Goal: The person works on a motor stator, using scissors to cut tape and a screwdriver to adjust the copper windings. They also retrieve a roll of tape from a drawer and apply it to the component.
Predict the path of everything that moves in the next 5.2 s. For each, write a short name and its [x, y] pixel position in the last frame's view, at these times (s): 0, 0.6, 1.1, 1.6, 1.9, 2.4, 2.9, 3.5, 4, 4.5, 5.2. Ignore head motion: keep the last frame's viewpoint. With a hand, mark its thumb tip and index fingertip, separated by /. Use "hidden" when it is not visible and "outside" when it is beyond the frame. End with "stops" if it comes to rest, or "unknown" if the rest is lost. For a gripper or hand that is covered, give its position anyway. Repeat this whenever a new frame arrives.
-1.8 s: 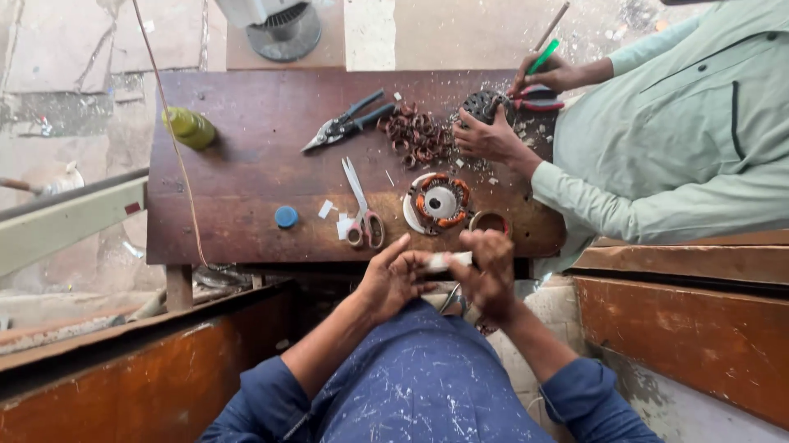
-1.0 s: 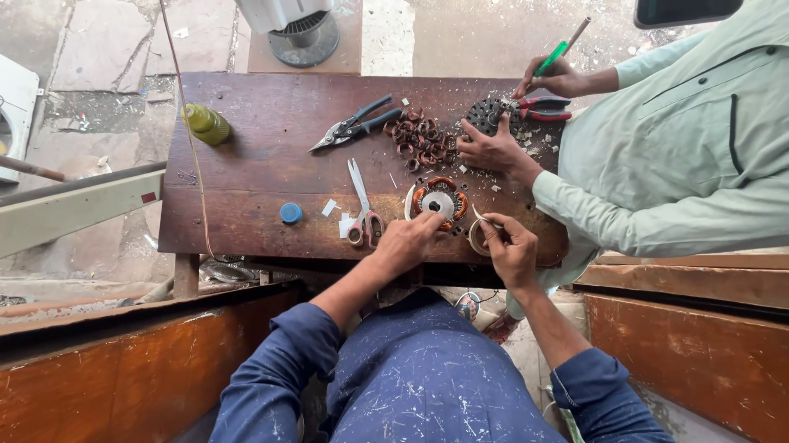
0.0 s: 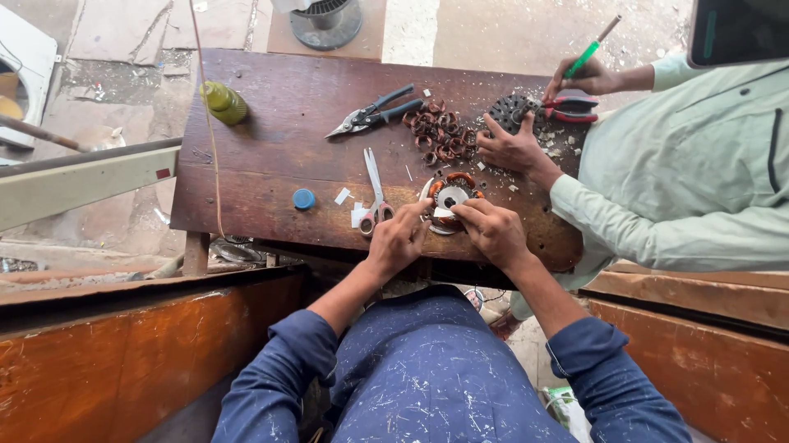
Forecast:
strip of white tape: [444, 213] [455, 217] [418, 167] [462, 155] [465, 150] [459, 153] [453, 158] [455, 156] [457, 159] [450, 223] [452, 221]
left hand: [429, 223]/[429, 198] [436, 222]/[441, 213] [414, 186]/[418, 182] [451, 169]/[452, 162] [453, 167]/[455, 159] [449, 168]/[450, 160] [446, 168]/[448, 162] [447, 166]/[448, 161] [452, 170]/[453, 162] [434, 225]/[438, 216] [433, 224]/[439, 215]
right hand: [463, 218]/[456, 208] [475, 223]/[469, 213] [438, 229]/[454, 214] [448, 220]/[453, 214] [449, 218]/[446, 216] [467, 225]/[462, 213] [459, 232]/[460, 214] [454, 228]/[453, 220] [457, 229]/[455, 216] [474, 231]/[465, 219] [476, 231]/[470, 217]

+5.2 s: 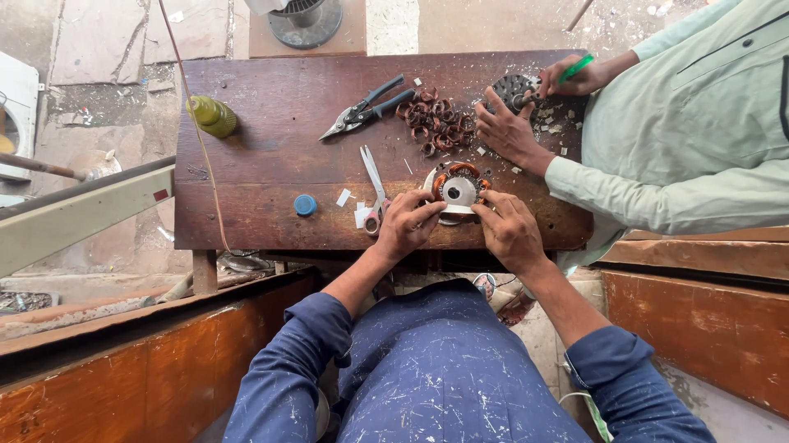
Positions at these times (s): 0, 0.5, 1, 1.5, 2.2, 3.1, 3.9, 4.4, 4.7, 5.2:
left hand: [438, 215]/[443, 205] [439, 210]/[446, 200] [450, 220]/[456, 207] [454, 217]/[461, 206] [451, 218]/[461, 206] [447, 217]/[452, 206] [447, 222]/[456, 213] [444, 213]/[449, 203] [436, 162]/[428, 151] [424, 201]/[439, 211]
right hand: [484, 218]/[476, 205] [483, 216]/[479, 203] [482, 217]/[477, 204] [480, 212]/[479, 202] [480, 215]/[478, 202] [471, 220]/[463, 208] [467, 225]/[464, 213] [471, 213]/[464, 206] [499, 213]/[494, 207] [485, 136]/[478, 151]

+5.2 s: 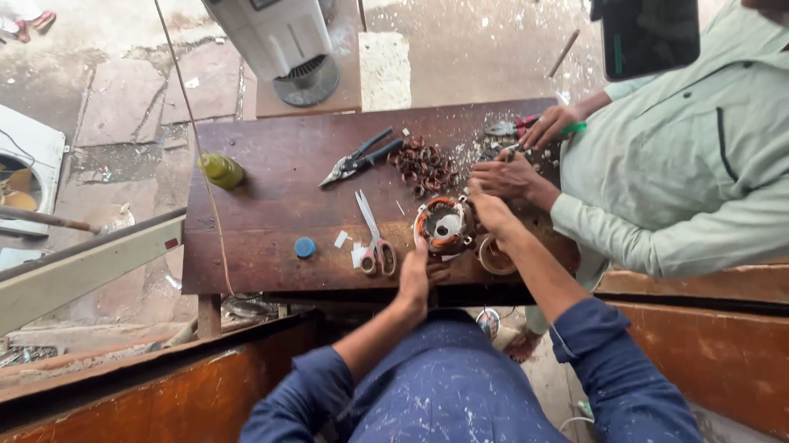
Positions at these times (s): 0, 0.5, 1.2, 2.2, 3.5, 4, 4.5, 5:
roll of tape with red core: [498, 253] [515, 259] [490, 306] [512, 278] hidden hidden hidden [522, 268]
strip of white tape: hidden hidden [465, 302] [435, 283] [452, 257] stops
left hand: [418, 244]/[435, 253] [448, 291]/[444, 287] [455, 298]/[451, 298] [427, 274]/[428, 279] [440, 267]/[442, 255] [437, 271]/[442, 258] [436, 266]/[444, 252] [443, 265]/[447, 254]
right hand: [475, 183]/[471, 196] [514, 283]/[517, 267] [477, 304]/[485, 285] [497, 285]/[500, 271] [474, 260]/[460, 248] [482, 265]/[470, 253] [471, 269]/[463, 246] [468, 263]/[460, 254]

